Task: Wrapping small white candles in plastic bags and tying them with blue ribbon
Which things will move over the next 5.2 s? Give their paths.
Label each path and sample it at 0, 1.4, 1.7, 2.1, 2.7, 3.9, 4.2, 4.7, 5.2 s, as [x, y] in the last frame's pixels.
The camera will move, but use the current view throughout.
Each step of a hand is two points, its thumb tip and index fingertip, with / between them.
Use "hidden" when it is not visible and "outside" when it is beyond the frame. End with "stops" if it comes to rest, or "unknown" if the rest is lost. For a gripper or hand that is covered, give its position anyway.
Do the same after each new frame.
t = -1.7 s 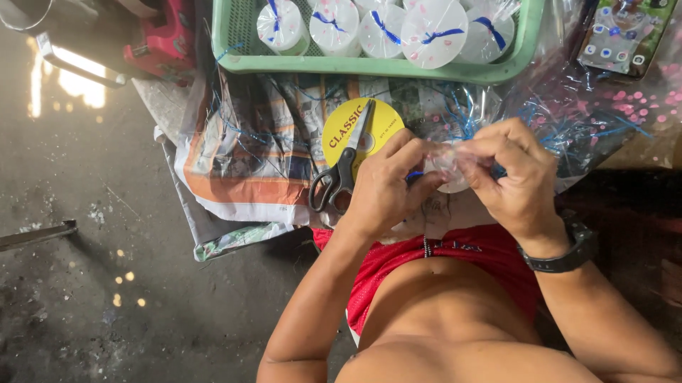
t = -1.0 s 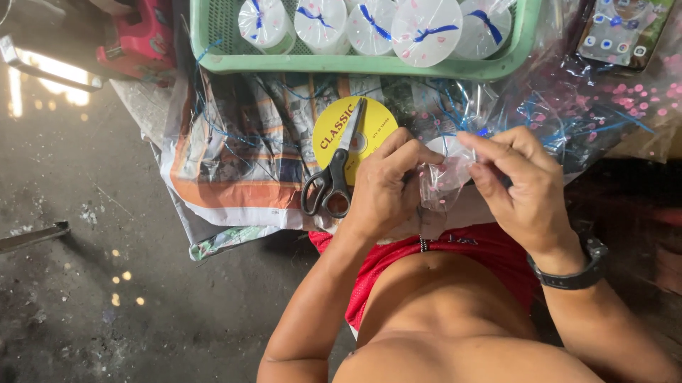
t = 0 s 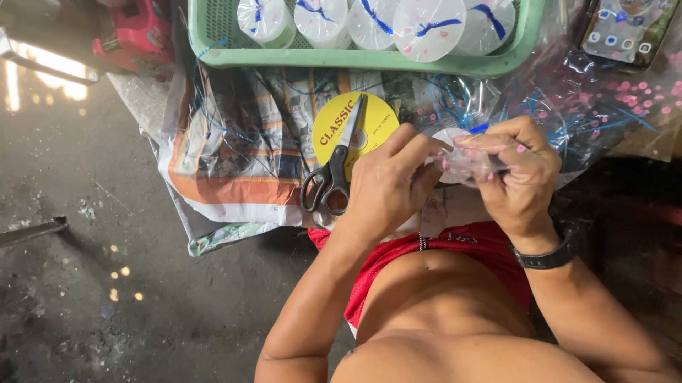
white candle in pink-dotted plastic bag: [455, 156] [441, 163] [429, 224] [411, 239] [411, 195] [494, 100] [500, 105] [499, 108] [518, 112]
thin light-blue string: hidden hidden hidden hidden [447, 154] [496, 180] [492, 191] [499, 201] [515, 190]
left hand: [443, 160]/[435, 155] [397, 154]/[402, 148] [404, 157]/[398, 142] [439, 185]/[420, 152] [455, 243]/[449, 258] [480, 221]/[464, 200] [485, 209]/[470, 167] [462, 225]/[472, 219] [492, 226]/[486, 204]
right hand: [478, 151]/[465, 145] [465, 143]/[452, 139] [421, 219]/[427, 202] [427, 231]/[424, 197] [467, 152]/[457, 166] [552, 104]/[548, 104] [550, 111]/[548, 89] [555, 108]/[540, 138] [581, 120]/[570, 112]

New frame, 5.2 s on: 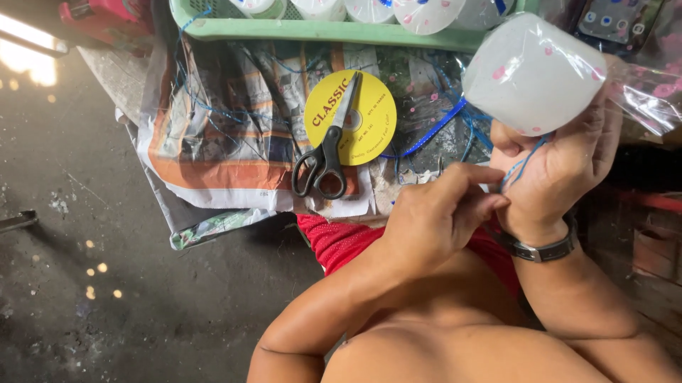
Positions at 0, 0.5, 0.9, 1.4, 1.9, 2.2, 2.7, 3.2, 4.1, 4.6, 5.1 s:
white candle in pink-dotted plastic bag: [535, 76] [441, 125] [441, 146] [434, 132] [468, 139] [475, 145] [465, 148] stops
thin light-blue string: [521, 165] [469, 167] [448, 167] [436, 147] [490, 114] [468, 126] [448, 137] [483, 145] [467, 137] [462, 165] [466, 167]
left hand: [497, 202]/[491, 180] [452, 195]/[455, 201] [437, 199]/[436, 203] [431, 179]/[428, 175] [437, 126]/[433, 115] [473, 135]/[465, 132] [456, 153]/[447, 153] [481, 119]/[478, 110] [461, 142]/[452, 151] [455, 117]/[434, 118] [467, 104]/[445, 111]
right hand: [590, 91]/[579, 84] [488, 122]/[481, 141] [463, 133]/[473, 132] [466, 149]/[450, 143] [473, 133]/[471, 130] [479, 134]/[473, 129] [488, 112]/[484, 117] [483, 130]/[480, 126] [477, 149]/[478, 147] [478, 211]/[482, 214] [479, 198]/[478, 211]

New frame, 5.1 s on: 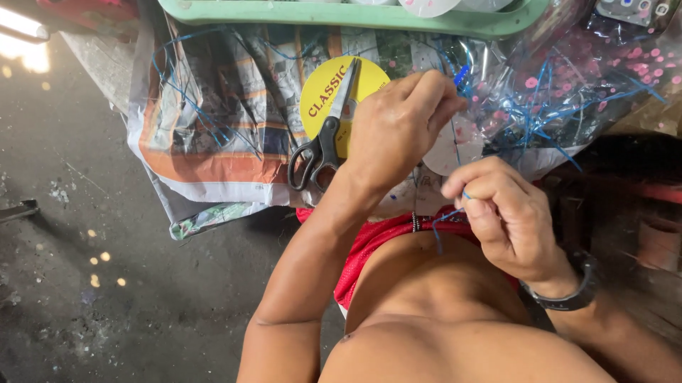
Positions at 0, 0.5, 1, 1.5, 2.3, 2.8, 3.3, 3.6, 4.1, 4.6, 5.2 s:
white candle in pink-dotted plastic bag: [452, 147] [452, 147] [452, 147] [452, 147] [452, 147] [452, 147] [452, 147] [452, 147] [465, 138] [466, 152] [476, 148]
black-handled scissors: [328, 130] [328, 130] [328, 130] [328, 130] [328, 130] [328, 130] [328, 130] [327, 122] [386, 185] [446, 212] [436, 214]
thin light-blue string: [458, 165] [451, 151] [449, 170] [459, 157] [482, 141] [475, 147] [464, 168] [462, 155] [498, 145] [516, 156] [561, 163]
left hand: [462, 97]/[438, 104] [425, 89]/[406, 76] [445, 123]/[440, 121] [459, 158]/[464, 157] [467, 142]/[463, 151] [446, 139]/[434, 139] [454, 186]/[458, 193] [338, 166]/[323, 127] [382, 240]/[386, 194] [433, 268]/[440, 226] [415, 256]/[427, 216]
right hand: [471, 199]/[470, 211] [545, 242]/[524, 211] [466, 186]/[449, 185] [464, 130]/[468, 136] [502, 145]/[497, 137] [496, 153]/[500, 145] [476, 201]/[479, 182] [502, 158]/[504, 154] [539, 138]/[535, 142] [549, 155]/[539, 154] [591, 151]/[581, 152]

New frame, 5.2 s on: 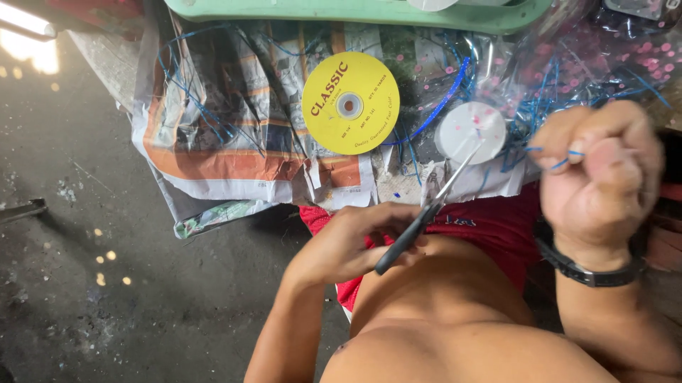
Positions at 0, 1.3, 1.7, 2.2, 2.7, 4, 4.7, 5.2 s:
black-handled scissors: [433, 209] [345, 100] stops
blue satin ribbon: [444, 101] [425, 109] [467, 124] [492, 83] [478, 164] [443, 129] [466, 135] [484, 132]
left hand: [413, 251]/[425, 211] [413, 132]/[410, 130] [448, 122]/[442, 127] [474, 87]/[458, 88] [480, 158]/[485, 151] [469, 125]/[464, 127] [457, 128]/[456, 134] [453, 153]/[445, 155]
right hand: [590, 145]/[580, 147] [480, 176]/[552, 83] [461, 117]/[466, 104] [525, 71]/[525, 71] [483, 174]/[488, 173] [487, 136]/[478, 130] [493, 121]/[490, 118] [500, 122]/[505, 121]

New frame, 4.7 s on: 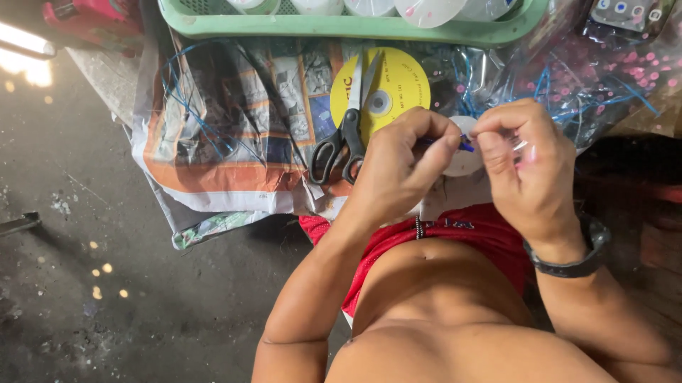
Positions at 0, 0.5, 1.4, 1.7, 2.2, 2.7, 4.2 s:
white candle in pink-dotted plastic bag: [460, 147] [461, 143] [459, 134] [460, 131] [460, 131] [460, 131] [460, 117]
black-handled scissors: [351, 119] [351, 119] [351, 119] [356, 143] [357, 177] [438, 199] [396, 114]
blue satin ribbon: [460, 146] [478, 143] [470, 145] [461, 160] [461, 160] [476, 130] [462, 118]
left hand: [452, 141]/[452, 147] [449, 165]/[442, 167] [447, 178]/[433, 191] [397, 192]/[377, 166] [325, 222]/[324, 173] [430, 253]/[436, 211] [354, 130]/[374, 76]
right hand: [487, 135]/[484, 131] [493, 136]/[498, 134] [461, 112]/[478, 121] [470, 146]/[487, 98] [494, 171]/[541, 136] [496, 140]/[500, 137] [490, 79]/[491, 80]

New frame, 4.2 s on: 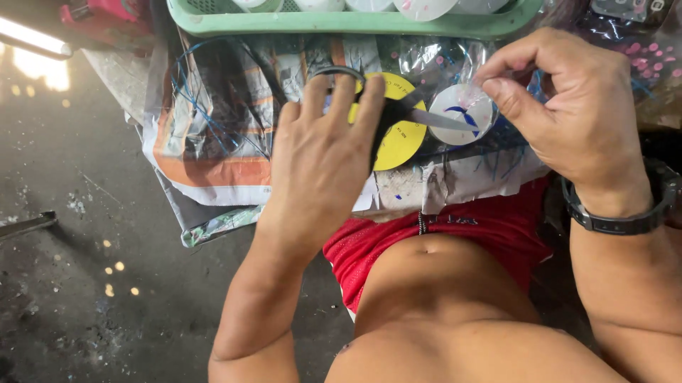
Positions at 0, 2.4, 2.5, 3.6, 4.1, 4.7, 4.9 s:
second white candle in clear plastic bag: hidden [440, 50] [485, 113] [454, 149] [452, 163] [458, 169] [460, 168]
black-handled scissors: [396, 111] [319, 146] [313, 144] [321, 140] stops
second thin light-blue string: hidden hidden hidden hidden [322, 220] [407, 228] [420, 208]
left hand: [356, 126]/[374, 74] [330, 180]/[304, 147] [324, 183]/[298, 157] outside [347, 183]/[350, 187] [407, 195]/[402, 179] [438, 200]/[419, 120]
right hand: [486, 75]/[487, 76] outside/[393, 111] [468, 161]/[490, 44] [439, 189]/[471, 107] [448, 200]/[459, 117] [432, 205]/[466, 131] [450, 206]/[473, 122]

